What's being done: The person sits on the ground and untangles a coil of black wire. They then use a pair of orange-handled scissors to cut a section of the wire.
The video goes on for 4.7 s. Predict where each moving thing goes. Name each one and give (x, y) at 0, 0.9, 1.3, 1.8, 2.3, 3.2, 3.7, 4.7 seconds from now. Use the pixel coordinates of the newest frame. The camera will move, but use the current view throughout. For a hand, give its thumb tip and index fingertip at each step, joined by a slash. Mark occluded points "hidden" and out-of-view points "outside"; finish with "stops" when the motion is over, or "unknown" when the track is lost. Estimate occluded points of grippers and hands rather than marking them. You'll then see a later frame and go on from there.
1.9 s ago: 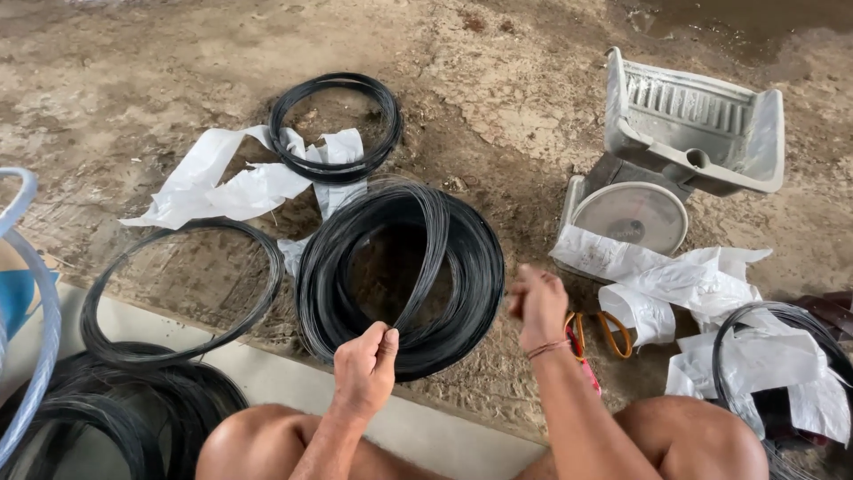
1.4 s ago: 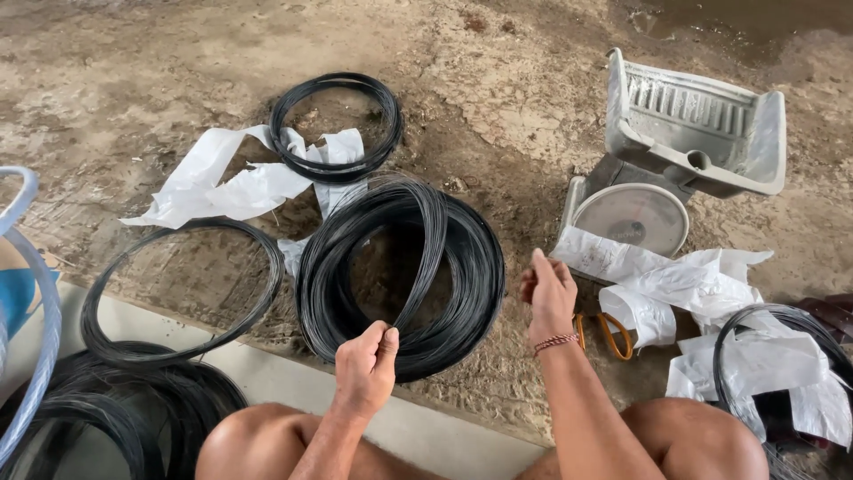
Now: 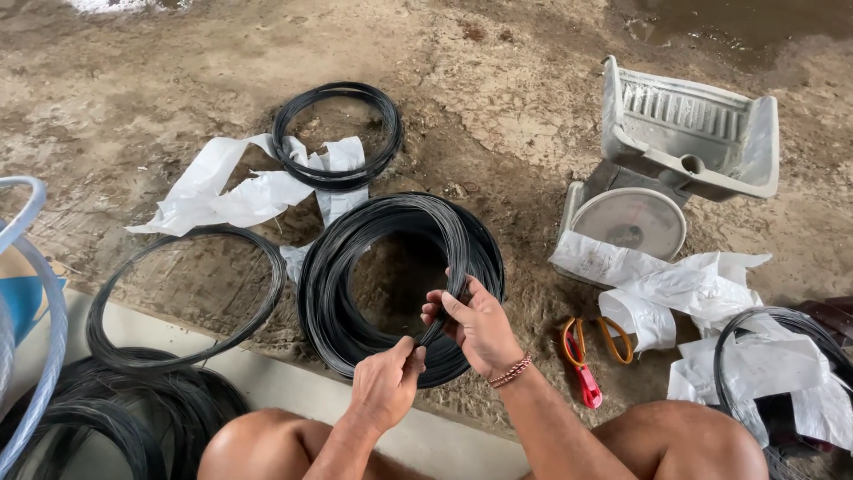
loose bundle of black wire loops: (386, 280) (218, 266) (207, 297) (144, 256) (171, 271) (196, 231) (189, 234) (276, 233)
left hand: (420, 351)/(412, 367) (170, 341)/(203, 353) (141, 370)/(166, 383) (70, 410)/(109, 422) (133, 353)/(173, 366) (171, 343)/(208, 359) (167, 339)/(210, 354) (254, 322)/(260, 355)
right hand: (446, 295)/(446, 276) (489, 274)/(504, 272) (487, 283)/(507, 280) (465, 302)/(496, 287) (444, 294)/(463, 273) (342, 241)/(345, 243) (404, 213)/(409, 216) (494, 267)/(505, 287)

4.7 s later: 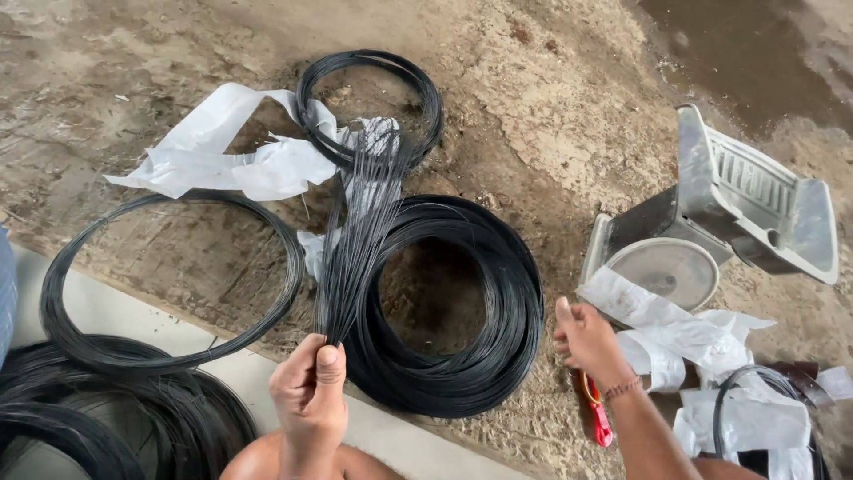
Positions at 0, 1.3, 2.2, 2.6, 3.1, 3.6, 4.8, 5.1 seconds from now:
loose bundle of black wire loops: (360, 240) (412, 279) (407, 271) (322, 236) (269, 237) (269, 243) (393, 253) (375, 254)
orange-handled scissors: (590, 384) (590, 384) (590, 384) (590, 384) (590, 384) (590, 375) (560, 345) (606, 319)
red utility knife: (600, 420) (600, 420) (600, 420) (600, 420) (600, 420) (600, 420) (538, 424) (569, 324)
left hand: (331, 350)/(324, 387) (415, 356)/(407, 385) (421, 356)/(409, 392) (296, 380)/(327, 380) (242, 393)/(271, 424) (256, 383)/(269, 430) (357, 358)/(370, 381) (336, 365)/(344, 398)
right hand: (557, 303)/(557, 322) (466, 289)/(437, 263) (518, 283)/(468, 255) (559, 333)/(543, 345) (579, 390)/(582, 399) (559, 387)/(554, 390) (562, 368)/(557, 373) (595, 327)/(646, 321)

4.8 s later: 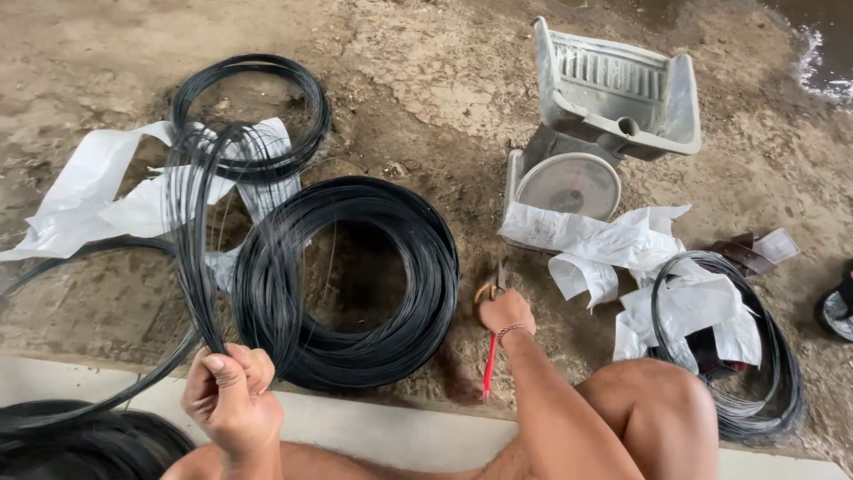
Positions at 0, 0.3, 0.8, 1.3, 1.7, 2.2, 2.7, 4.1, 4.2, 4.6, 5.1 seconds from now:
loose bundle of black wire loops: (233, 247) (209, 252) (186, 255) (126, 268) outside outside outside outside outside outside outside
orange-handled scissors: (497, 287) (512, 253) (497, 272) (345, 327) (298, 369) (217, 308) (22, 358) (296, 367) (278, 367) (235, 308) (280, 306)
red utility knife: (489, 365) (480, 265) (463, 292) stops
left hand: (216, 353)/(246, 371) (191, 365)/(216, 393) (176, 377)/(215, 386) (111, 404)/(143, 436) outside outside outside outside/(24, 475) outside outside outside
right hand: (491, 307)/(489, 313) (494, 260)/(543, 240) (502, 258)/(507, 233) (359, 336)/(368, 315) (326, 346)/(318, 357) (251, 280)/(249, 311) (353, 336)/(334, 305) (332, 372)/(315, 359) (303, 361)/(297, 365) (253, 308)/(250, 311) (308, 296)/(298, 302)

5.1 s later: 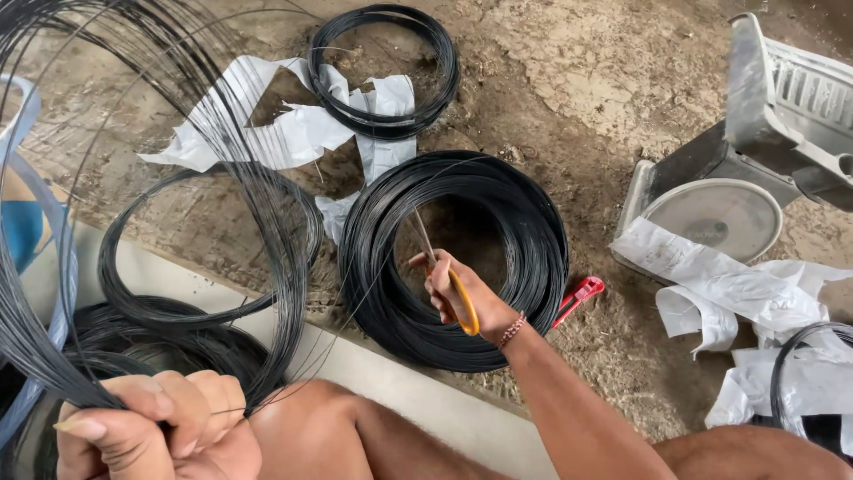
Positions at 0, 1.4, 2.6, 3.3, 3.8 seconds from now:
loose bundle of black wire loops: (140, 207) (161, 207) (152, 207) (150, 210) (167, 209)
orange-handled scissors: (446, 277) (518, 224) (556, 222) (583, 211) (563, 233)
left hand: (84, 399)/(165, 409) (97, 404)/(177, 415) (75, 402)/(162, 416) (70, 420)/(141, 415) (112, 382)/(181, 406)
right hand: (427, 266)/(411, 269) (495, 230)/(527, 219) (541, 211)/(533, 209) (601, 174)/(557, 198) (562, 216)/(557, 232)

